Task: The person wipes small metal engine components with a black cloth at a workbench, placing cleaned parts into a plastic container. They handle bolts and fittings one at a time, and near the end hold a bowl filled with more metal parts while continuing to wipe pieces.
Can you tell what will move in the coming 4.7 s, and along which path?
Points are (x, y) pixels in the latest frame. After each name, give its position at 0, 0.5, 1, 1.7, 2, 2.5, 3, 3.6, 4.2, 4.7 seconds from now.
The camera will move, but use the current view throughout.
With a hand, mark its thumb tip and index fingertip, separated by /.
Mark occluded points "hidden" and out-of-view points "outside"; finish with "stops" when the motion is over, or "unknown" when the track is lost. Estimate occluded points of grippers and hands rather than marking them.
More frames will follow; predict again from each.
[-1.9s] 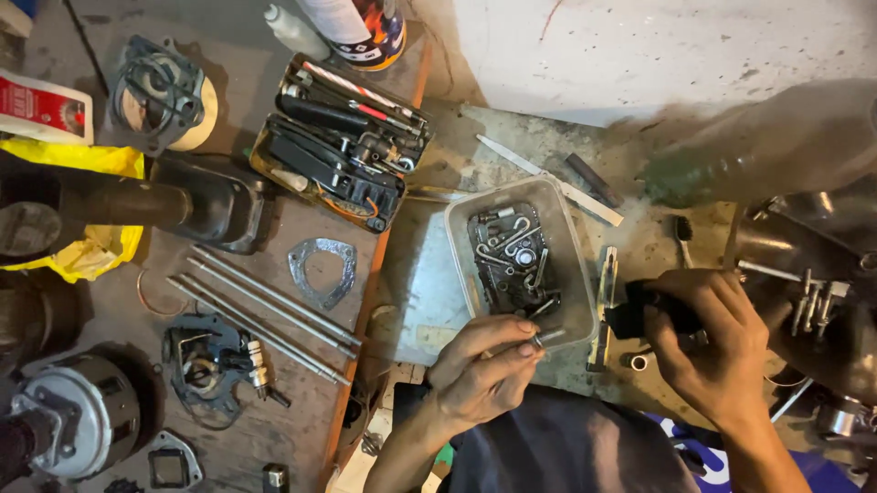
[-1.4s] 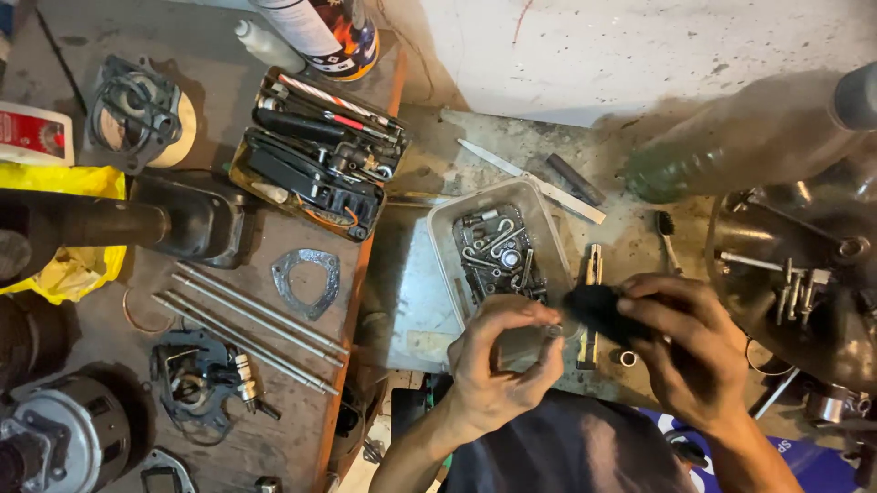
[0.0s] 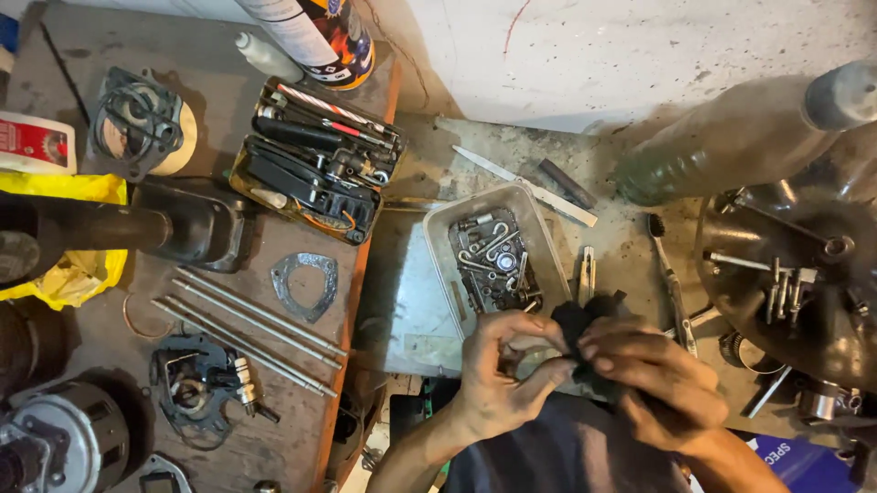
black cloth: (586, 331) (589, 323) (607, 305) (621, 308) (621, 308) (621, 308) (621, 308) (621, 308) (610, 315) (594, 350)
short steel bolt: (567, 359) (566, 339) (565, 318) (683, 282) (722, 270) (721, 273) stops
short steel bolt: hidden hidden hidden hidden hidden hidden hidden (506, 293) (548, 313) (565, 345)
left hand: (568, 365)/(533, 325) (555, 353)/(554, 356) (564, 329)/(543, 324) (600, 345)/(589, 326) (571, 335)/(564, 322) (441, 286)/(433, 277) (434, 295)/(430, 286) (509, 311)/(494, 287) (545, 323)/(540, 297) (575, 365)/(576, 345)
right hand: (616, 379)/(607, 363) (604, 378)/(600, 362) (629, 333)/(626, 299) (776, 313)/(763, 278) (769, 310)/(770, 254) (604, 314)/(594, 283) (483, 263)/(467, 239) (522, 320)/(533, 289) (633, 322)/(636, 297) (621, 360)/(611, 321)

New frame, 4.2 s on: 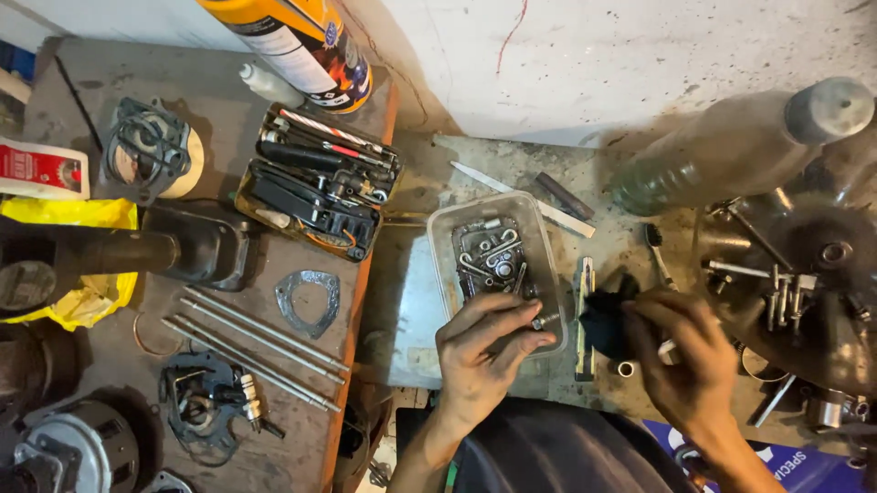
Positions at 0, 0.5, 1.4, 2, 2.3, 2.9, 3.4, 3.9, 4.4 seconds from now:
black cloth: (608, 322) (593, 357) (585, 372) (596, 408) (587, 379) (614, 362) (619, 348) (598, 369) (598, 362)
short steel bolt: (544, 320) (562, 352) hidden hidden hidden (548, 360) (549, 330) (571, 361) (554, 366)
left hand: (542, 330)/(536, 305) (573, 372)/(572, 351) (549, 369)/(547, 383) (586, 383)/(559, 384) (567, 357)/(560, 376) (530, 338)/(517, 373) (552, 348)/(531, 319) (562, 371)/(566, 364) (537, 361)/(537, 351)
right hand: (631, 329)/(632, 303) (620, 366)/(607, 327) (569, 389)/(591, 374) (606, 385)/(592, 370) (587, 394)/(598, 363) (645, 352)/(643, 327) (648, 334)/(629, 314) (590, 377)/(588, 355) (629, 375)/(610, 341)

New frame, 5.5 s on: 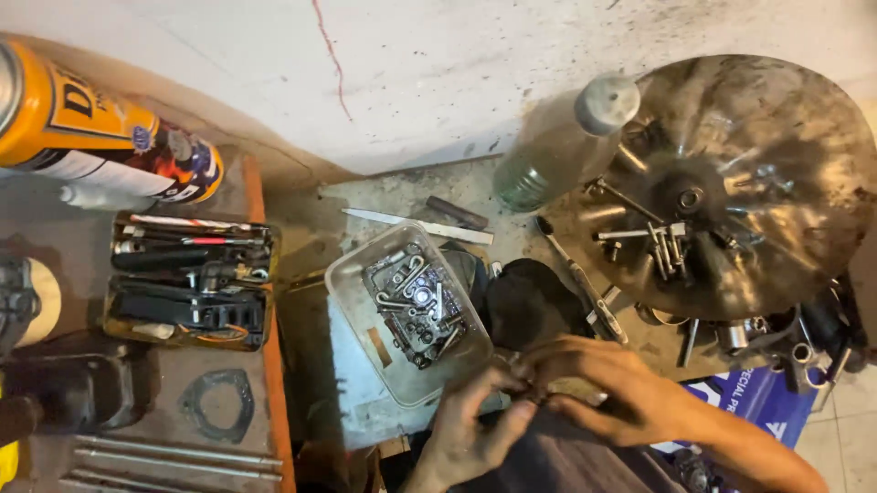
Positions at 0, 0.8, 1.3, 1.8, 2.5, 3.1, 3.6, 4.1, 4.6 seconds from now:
black cloth: (532, 304) (532, 304) (532, 304) (532, 304) (515, 320) (510, 378) (469, 380) (485, 380) (483, 372)
short steel bolt: hidden hidden hidden (415, 360) (448, 356) hidden hidden hidden hidden
left hand: (527, 398)/(520, 386) (379, 366)/(372, 362) (339, 391)/(337, 378) (410, 383)/(393, 367) (446, 366)/(431, 355) (494, 376)/(488, 372) (447, 371)/(450, 363) (461, 396)/(449, 375) (448, 374)/(458, 388)
right hand: (551, 403)/(538, 378) (595, 300)/(581, 286) (448, 342)/(425, 334) (448, 361)/(428, 350) (525, 332)/(516, 308) (505, 341)/(502, 347) (454, 374)/(472, 358) (493, 393)/(484, 354) (512, 393)/(494, 374)

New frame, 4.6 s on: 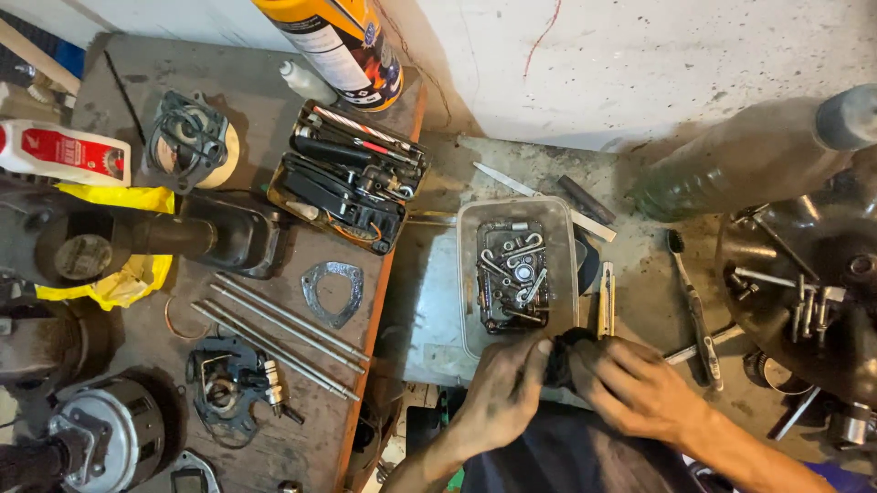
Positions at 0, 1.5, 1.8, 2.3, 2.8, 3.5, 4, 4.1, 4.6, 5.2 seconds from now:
black cloth: (570, 359) (594, 366) (601, 349) (631, 369) (720, 362) (645, 370) (604, 326) (599, 327) (609, 362) (596, 355)
short steel bolt: hidden (577, 359) (579, 356) (596, 378) hidden hidden (569, 318) (584, 332) (580, 340) (575, 349)
left hand: (545, 344)/(545, 362) (571, 360)/(572, 358) (564, 356)/(564, 343) (580, 382)/(575, 383) (478, 292)/(480, 274) (493, 257)/(484, 228) (564, 333)/(565, 305) (581, 341)/(577, 316) (599, 365)/(609, 361) (572, 344)/(576, 326)
right hand: (592, 389)/(583, 364) (609, 386)/(619, 364) (621, 363)/(616, 325) (639, 324)/(636, 306) (783, 330)/(755, 318) (661, 344)/(652, 324) (652, 322)/(627, 290) (627, 338)/(606, 302) (602, 302)/(590, 291) (601, 364)/(604, 327)

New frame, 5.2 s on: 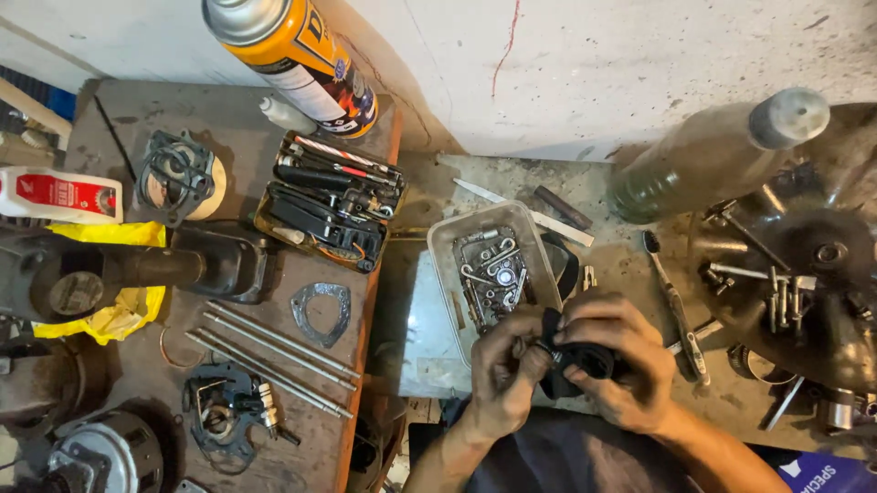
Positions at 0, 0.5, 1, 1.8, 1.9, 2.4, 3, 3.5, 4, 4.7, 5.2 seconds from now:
black cloth: (573, 359) (667, 346) (611, 338) (611, 338) (611, 338) (611, 338) (611, 338) (611, 338) (611, 338) (606, 324) (593, 365)
short steel bolt: (551, 353) (528, 341) (662, 348) hidden hidden hidden hidden hidden hidden hidden hidden
short steel bolt: hidden hidden hidden hidden hidden hidden hidden (487, 319) (537, 317) (539, 325) hidden
left hand: (547, 349)/(551, 331) (514, 338)/(531, 324) (585, 344)/(578, 341) (461, 303)/(452, 299) (455, 299)/(443, 296) (422, 305)/(420, 300) (427, 304)/(427, 303) (470, 333)/(456, 320) (538, 337)/(527, 317) (528, 336)/(525, 318) (559, 367)/(575, 358)
right hand: (575, 366)/(576, 331) (659, 316)/(666, 304) (652, 361)/(657, 334) (664, 324)/(669, 305) (597, 320)/(592, 295) (506, 319)/(500, 311) (524, 303)/(502, 283) (510, 330)/(498, 308) (545, 341)/(575, 320) (616, 340)/(621, 306) (604, 350)/(589, 330)

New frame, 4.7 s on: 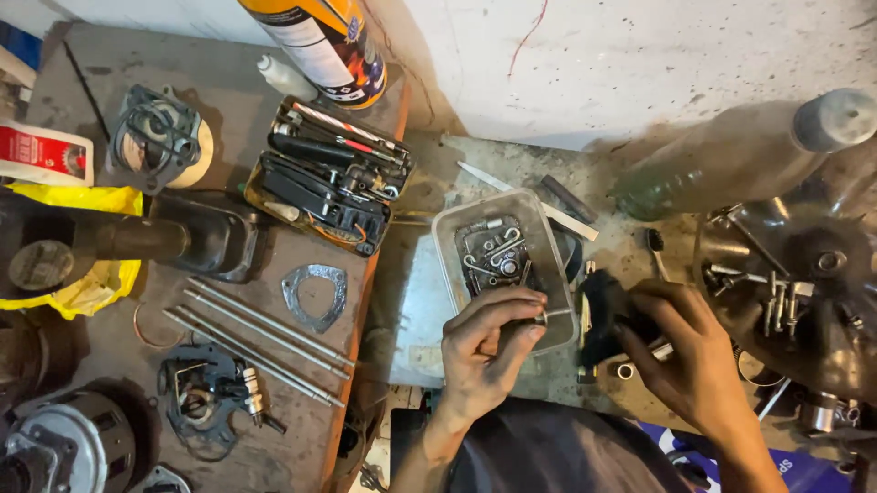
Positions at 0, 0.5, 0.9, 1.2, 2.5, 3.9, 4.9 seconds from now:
black cloth: (611, 318) (590, 357) (582, 378) (566, 384) (626, 294) stops
short steel bolt: (551, 316) hidden hidden hidden (552, 342) hidden hidden
left hand: (538, 327)/(537, 309) (564, 360)/(585, 352) (568, 379)/(562, 360) (536, 365)/(523, 385) (531, 325)/(523, 346) (515, 316)/(510, 306) (439, 315)/(424, 303)
right hand: (622, 334)/(629, 300) (605, 342)/(589, 322) (591, 365)/(586, 356) (573, 403)/(589, 381) (602, 349)/(601, 320) (871, 311)/(870, 300) (531, 324)/(516, 294)

